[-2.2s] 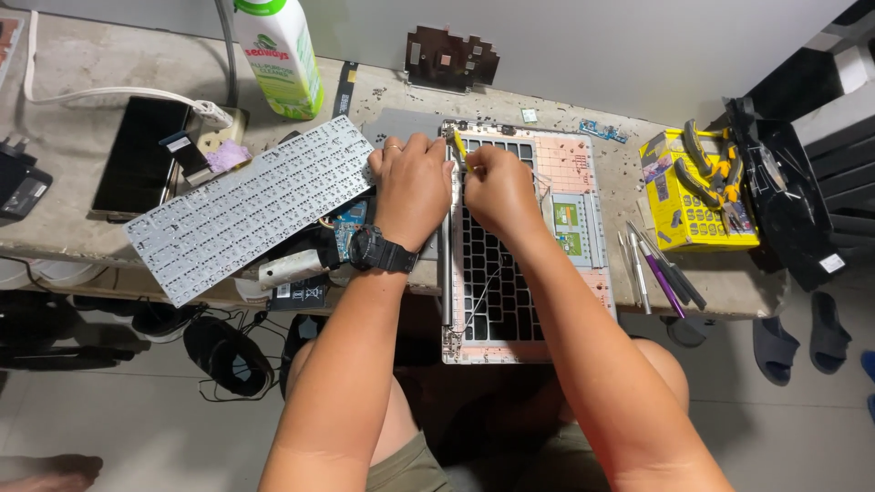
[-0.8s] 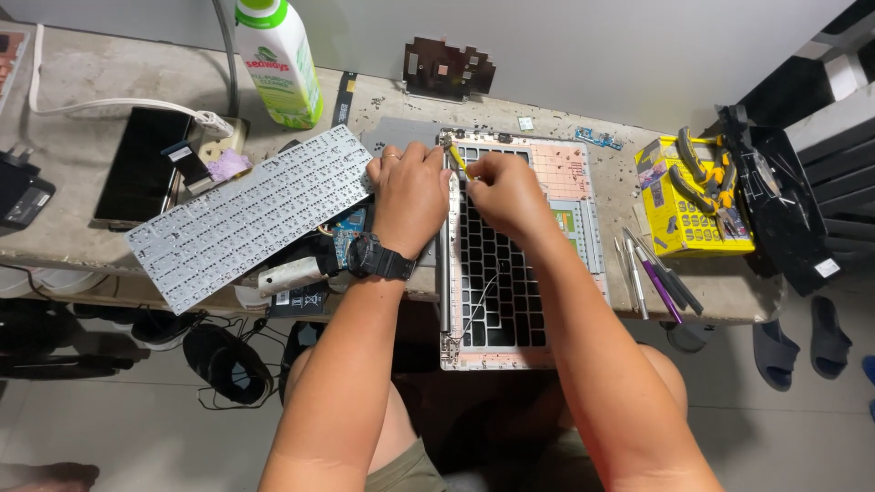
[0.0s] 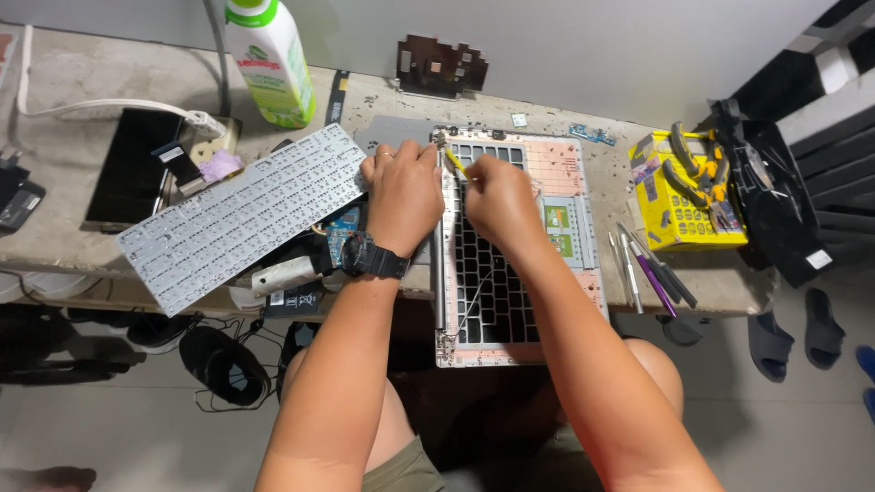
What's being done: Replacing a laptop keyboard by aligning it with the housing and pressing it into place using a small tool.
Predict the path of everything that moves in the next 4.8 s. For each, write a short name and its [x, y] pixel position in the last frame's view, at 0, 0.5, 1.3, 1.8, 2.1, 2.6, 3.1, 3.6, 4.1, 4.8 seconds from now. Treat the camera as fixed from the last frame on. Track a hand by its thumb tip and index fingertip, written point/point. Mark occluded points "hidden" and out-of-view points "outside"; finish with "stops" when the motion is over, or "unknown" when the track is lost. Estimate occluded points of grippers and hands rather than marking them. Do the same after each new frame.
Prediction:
small yellow brush: [462, 172] [463, 202] [504, 197] [508, 137] [479, 129] [460, 122] [450, 120] [537, 117] [488, 133] [560, 106]
right hand: [470, 187]/[462, 177] [477, 214]/[467, 210] [513, 221]/[500, 198] [516, 146]/[504, 135] [486, 137]/[472, 126] [473, 128]/[460, 125] [470, 116]/[458, 127] [546, 128]/[536, 121] [498, 142]/[483, 131] [571, 124]/[556, 113]

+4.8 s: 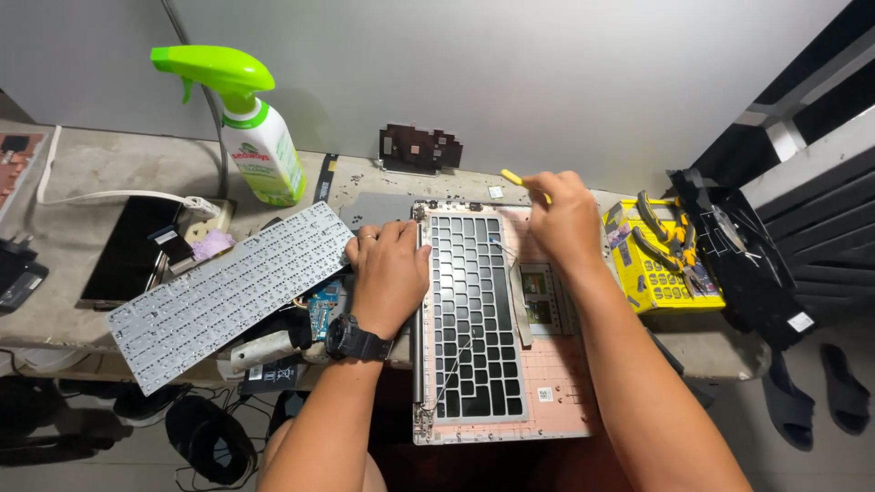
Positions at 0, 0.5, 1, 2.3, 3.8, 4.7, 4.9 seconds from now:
small yellow brush: [526, 186] [601, 311] [647, 363] [598, 347] [598, 347] [596, 397] outside
left hand: [427, 250]/[416, 229] [421, 242]/[428, 227] [456, 470]/[461, 450] outside outside [408, 476]/[409, 452] [381, 446]/[383, 416]
right hand: [540, 200]/[526, 190] [606, 313]/[593, 301] [640, 379]/[637, 355] unknown

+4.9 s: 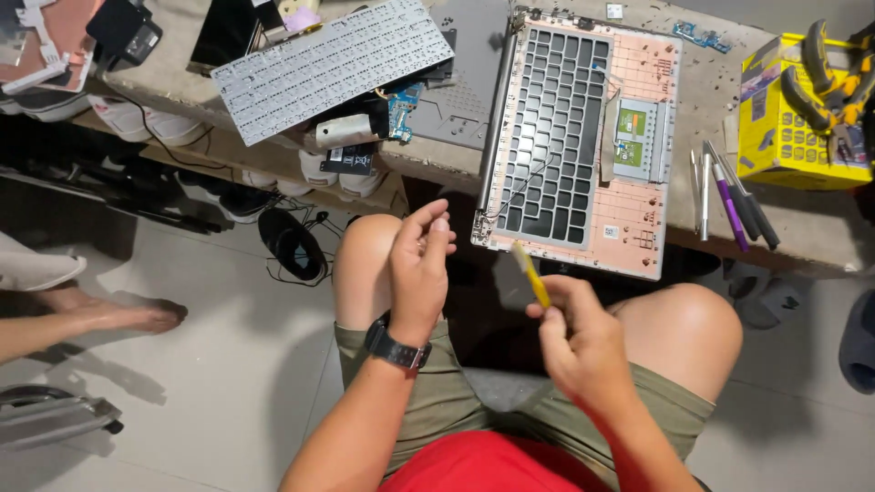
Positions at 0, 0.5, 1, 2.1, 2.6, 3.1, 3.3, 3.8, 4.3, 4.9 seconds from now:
small yellow brush: [537, 284] [508, 262] [514, 257] [521, 240] [531, 232] [527, 242] [525, 249] [520, 245] [520, 236] [524, 234]
left hand: [439, 225]/[444, 206] [466, 231]/[474, 223] stops
right hand: [554, 310]/[543, 286] [532, 294]/[507, 260] [547, 289]/[511, 254] [544, 244]/[529, 244] [551, 242]/[536, 242] [552, 247]/[534, 245] [551, 247]/[530, 248] [547, 246]/[527, 246] [548, 237]/[529, 241] [550, 236]/[531, 238]

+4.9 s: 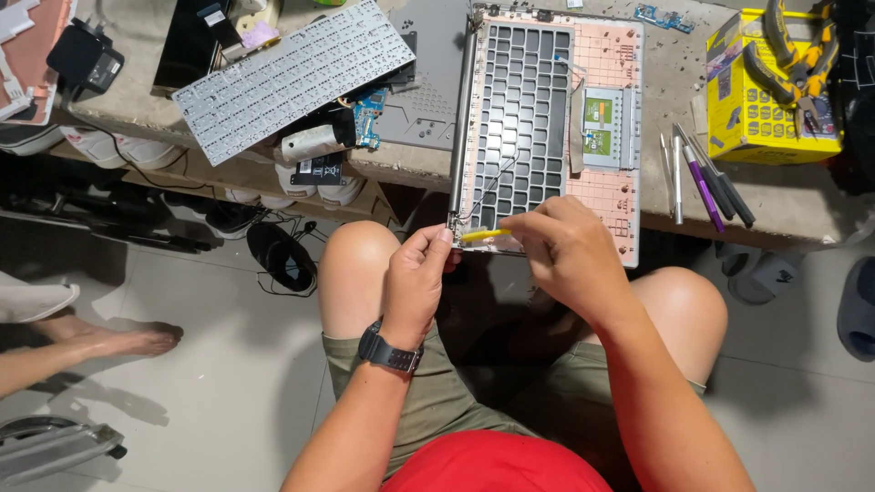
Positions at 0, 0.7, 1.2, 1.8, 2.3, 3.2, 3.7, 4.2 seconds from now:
small yellow brush: [499, 232] [494, 248] [502, 235] [498, 240] [502, 257] [513, 262] [529, 246] [502, 259]
right hand: [526, 232]/[506, 236] [519, 246]/[498, 248] [524, 244]/[507, 248] [521, 247]/[505, 248] [531, 262]/[510, 262] [536, 268]/[518, 263] [536, 260]/[517, 242] [527, 271]/[503, 261]

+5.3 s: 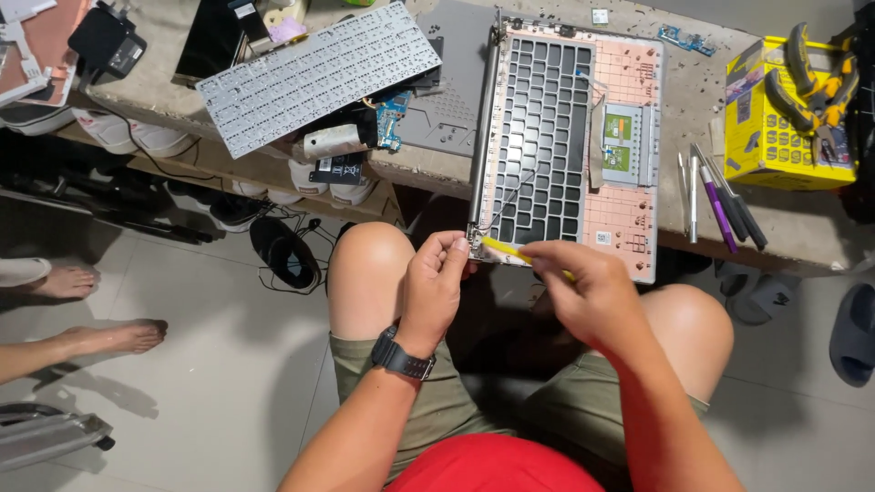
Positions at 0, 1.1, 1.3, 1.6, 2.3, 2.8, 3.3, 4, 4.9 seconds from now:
small yellow brush: [525, 257] [558, 239] [571, 232] [566, 222] [545, 230] [523, 243] [527, 239] [506, 255] [535, 263]
left hand: [461, 241]/[468, 237] [465, 246]/[463, 241] [468, 244]/[464, 236] [478, 244]/[470, 240] [473, 242]/[474, 240] [480, 253]/[469, 235] [481, 263]/[470, 229] stops
right hand: [540, 269]/[519, 258] [582, 253]/[568, 244] [594, 245]/[583, 238] [590, 244]/[581, 230] [568, 252]/[559, 238] [539, 269]/[530, 252] [543, 264]/[534, 243] [533, 266]/[516, 264] [548, 274]/[532, 265]

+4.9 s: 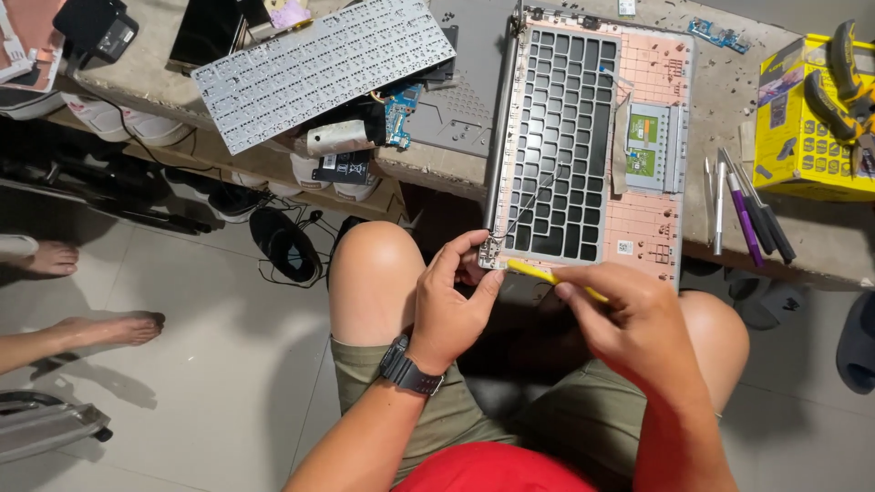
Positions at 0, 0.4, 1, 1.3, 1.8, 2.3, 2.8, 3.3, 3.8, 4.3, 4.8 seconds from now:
small yellow brush: [554, 280] [555, 270] [546, 262] [591, 279] [607, 275] [722, 233] [706, 178] [698, 196] stops
left hand: [496, 273]/[481, 234] [497, 273]/[481, 234] [500, 274]/[482, 235] [499, 277]/[481, 238] [489, 263]/[464, 228] [469, 249]/[465, 275] [469, 252]/[463, 238] [464, 253]/[462, 248] [431, 255]/[437, 279] [484, 101]/[486, 100] [516, 78]/[524, 62]
right hand: [565, 289]/[549, 279] [566, 283]/[551, 274] [557, 279]/[544, 271] [611, 294]/[590, 284] [634, 289]/[612, 282] [736, 252]/[724, 244] [706, 193]/[705, 197] [643, 214]/[635, 215] [579, 207]/[575, 205] [618, 38]/[600, 24] outside

